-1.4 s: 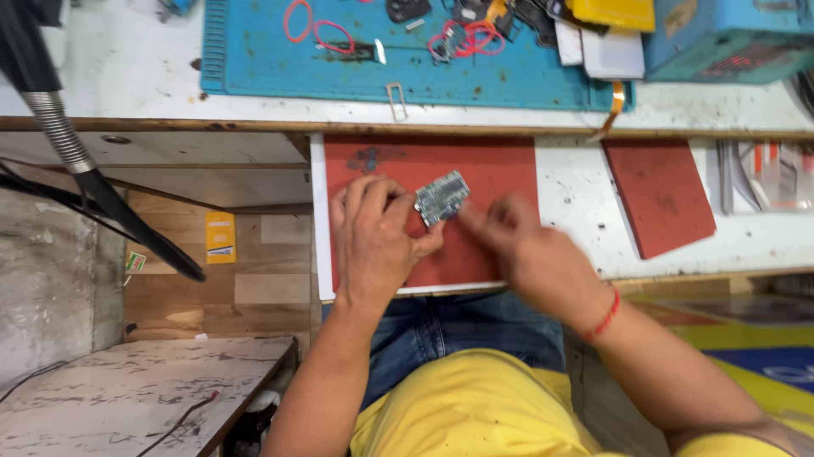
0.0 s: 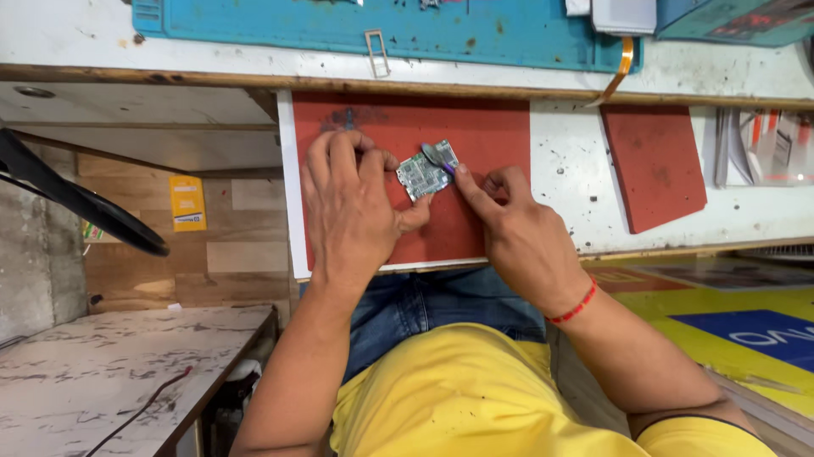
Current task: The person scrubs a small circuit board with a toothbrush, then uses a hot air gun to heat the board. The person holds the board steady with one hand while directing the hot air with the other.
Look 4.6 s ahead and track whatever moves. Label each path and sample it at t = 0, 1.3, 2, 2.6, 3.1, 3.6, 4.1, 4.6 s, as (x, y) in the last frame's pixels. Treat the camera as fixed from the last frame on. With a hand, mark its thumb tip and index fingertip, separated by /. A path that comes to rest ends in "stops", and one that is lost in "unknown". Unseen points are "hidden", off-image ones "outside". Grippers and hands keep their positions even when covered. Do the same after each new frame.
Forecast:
purple toothbrush: (448, 165) (451, 162) (455, 168) (447, 176) (448, 162) (445, 159) (431, 206) (433, 199)
left hand: (429, 206)/(390, 171) (428, 214)/(402, 179) (428, 211)/(395, 186) (427, 216)/(392, 187) (428, 214)/(392, 174) (423, 212)/(397, 183) (423, 216)/(397, 174) (424, 214)/(392, 184)
right hand: (493, 220)/(457, 175) (493, 210)/(460, 165) (503, 218)/(467, 174) (499, 229)/(465, 182) (498, 206)/(463, 172) (495, 207)/(458, 166) (485, 231)/(442, 196) (488, 230)/(446, 196)

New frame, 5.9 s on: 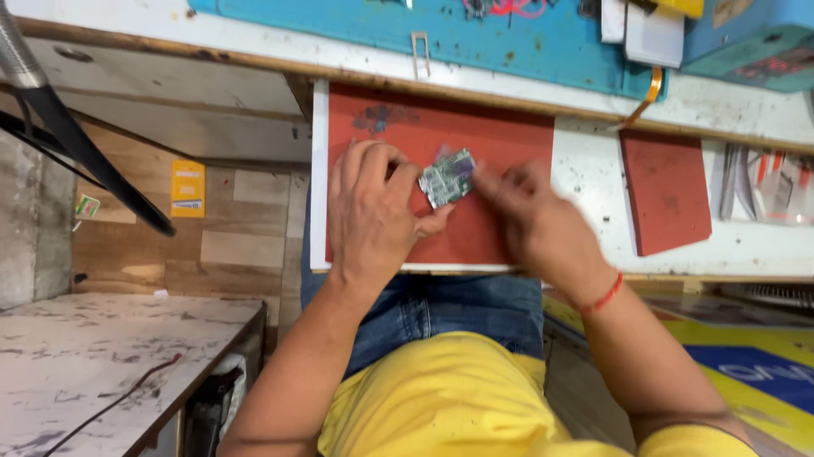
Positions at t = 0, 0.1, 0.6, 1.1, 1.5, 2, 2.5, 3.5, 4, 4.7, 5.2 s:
small green circuit board: (448, 178) (456, 176) (456, 183) (451, 185) (451, 180) (460, 182) (463, 185) (453, 172) (456, 180) (456, 171) (458, 164)
purple toothbrush: (466, 166) (461, 193) (465, 209) (486, 173) (451, 206) (467, 196) (488, 183) (485, 146) (472, 191) (449, 173) (484, 161)
left hand: (444, 212)/(419, 175) (445, 215)/(418, 175) (445, 219)/(418, 173) (446, 221)/(422, 184) (440, 214)/(419, 182) (448, 218)/(427, 187) (450, 218)/(435, 183) (444, 208)/(425, 167) (444, 216)/(422, 178) (438, 212)/(420, 157) (447, 200)/(425, 159)
right hand: (515, 213)/(480, 178) (513, 233)/(477, 196) (500, 234)/(468, 200) (526, 227)/(497, 181) (495, 241)/(456, 196) (509, 228)/(464, 188) (534, 231)/(500, 186) (533, 195)/(495, 149) (527, 218)/(477, 185) (506, 218)/(463, 175) (514, 207)/(486, 154)

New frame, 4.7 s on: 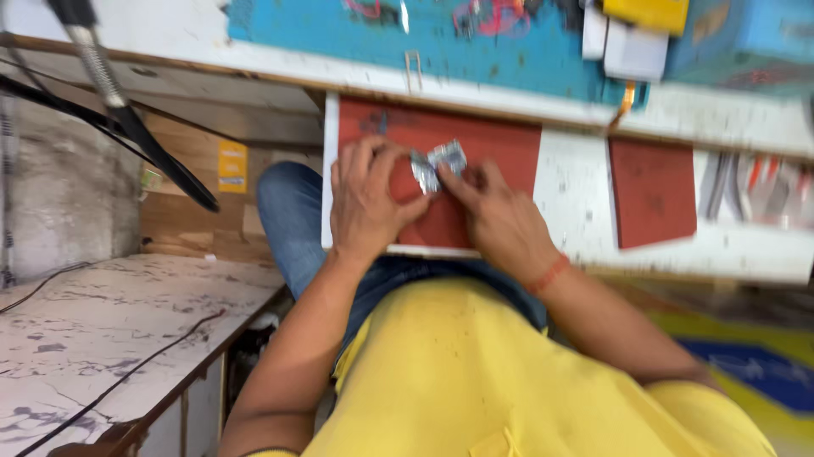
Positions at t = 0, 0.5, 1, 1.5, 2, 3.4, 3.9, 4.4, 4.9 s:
purple toothbrush: (432, 168) (462, 158) (459, 162) (456, 160) (443, 181) (453, 165) (460, 163) (460, 157) (447, 174)
left hand: (424, 201)/(407, 154) (430, 191)/(411, 156) (432, 202)/(408, 173) (433, 200)/(410, 172) (435, 195)/(410, 167) (435, 192)/(419, 160) stops
right hand: (482, 207)/(445, 169) (489, 198)/(463, 151) (487, 197)/(464, 155) (492, 197)/(461, 156) (488, 212)/(450, 176) (499, 219)/(467, 177) (495, 203)/(469, 166) (502, 203)/(465, 164) (495, 215)/(459, 178)

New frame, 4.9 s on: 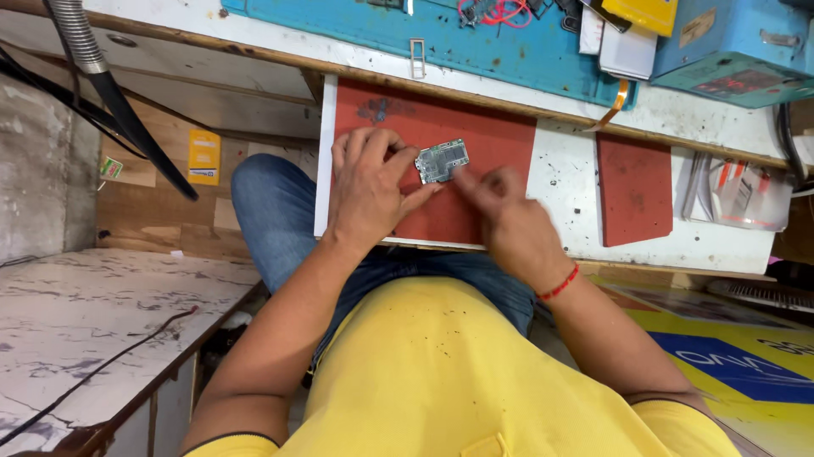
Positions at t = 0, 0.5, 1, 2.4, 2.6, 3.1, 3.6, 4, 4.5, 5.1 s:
small green circuit board: (441, 161) (442, 168) (443, 164) (395, 193) (398, 191) (451, 161) (452, 163) (453, 156) stops
purple toothbrush: (448, 171) (447, 175) (442, 181) (406, 193) (399, 211) (447, 173) (473, 157) (444, 173) (459, 162) (461, 157)
left hand: (434, 192)/(418, 156) (435, 195)/(410, 160) (428, 193)/(417, 161) (391, 217)/(367, 188) (391, 222)/(369, 195) (437, 188)/(424, 158) (439, 191)/(423, 159) (438, 191)/(418, 162) (438, 189)/(418, 159) (442, 186)/(428, 152)
right hand: (493, 214)/(460, 175) (486, 213)/(456, 177) (485, 219)/(449, 185) (447, 230)/(423, 194) (449, 245)/(410, 209) (493, 217)/(460, 173) (504, 206)/(480, 159) (485, 212)/(455, 173) (500, 205)/(471, 165) (501, 202)/(472, 157)

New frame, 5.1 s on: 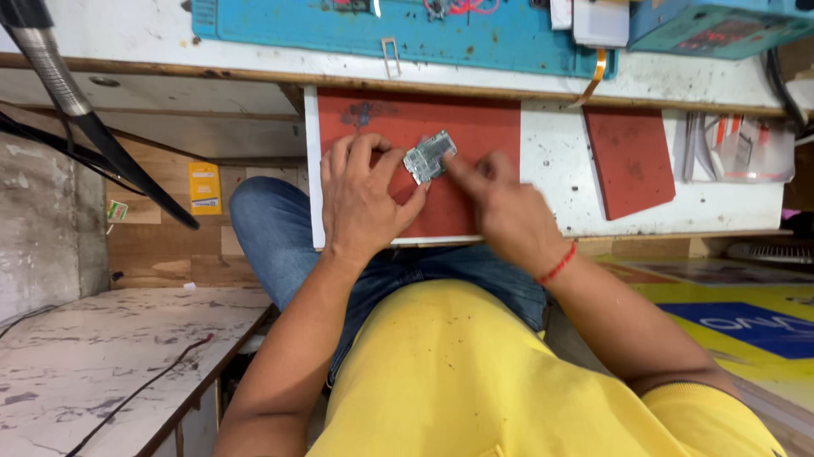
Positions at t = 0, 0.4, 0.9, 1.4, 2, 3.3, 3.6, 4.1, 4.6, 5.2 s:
purple toothbrush: (439, 157) (447, 143) (447, 146) (443, 140) (426, 188) (428, 186) (463, 153) (424, 183) (432, 182) (439, 155)
right hand: (485, 197)/(449, 156) (487, 187)/(457, 151) (485, 189)/(456, 149) (480, 186)/(455, 147) (462, 214)/(429, 180) (470, 214)/(435, 182) (502, 193)/(473, 154) (470, 211)/(434, 178) (476, 208)/(438, 174) (482, 195)/(449, 160)

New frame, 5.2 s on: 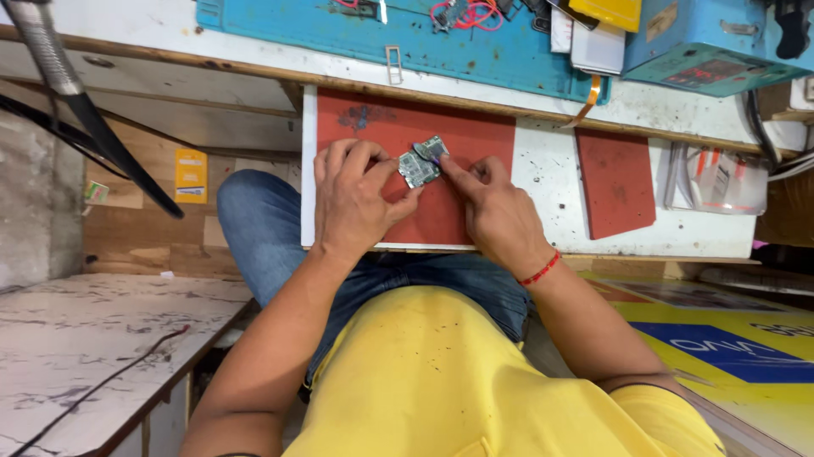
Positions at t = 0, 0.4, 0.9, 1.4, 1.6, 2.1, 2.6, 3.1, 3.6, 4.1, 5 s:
purple toothbrush: (436, 159) (422, 185) (425, 184) (419, 188) (433, 179) (438, 167) (426, 173) (422, 175) (421, 176) (407, 162) (423, 191)
right hand: (474, 201)/(445, 164) (459, 207)/(420, 170) (459, 220)/(429, 180) (465, 223)/(431, 183) (474, 216)/(443, 177) (474, 207)/(446, 166) (465, 208)/(430, 170) (467, 211)/(433, 175) (465, 203)/(430, 169) (458, 204)/(417, 166) (462, 213)/(421, 175)

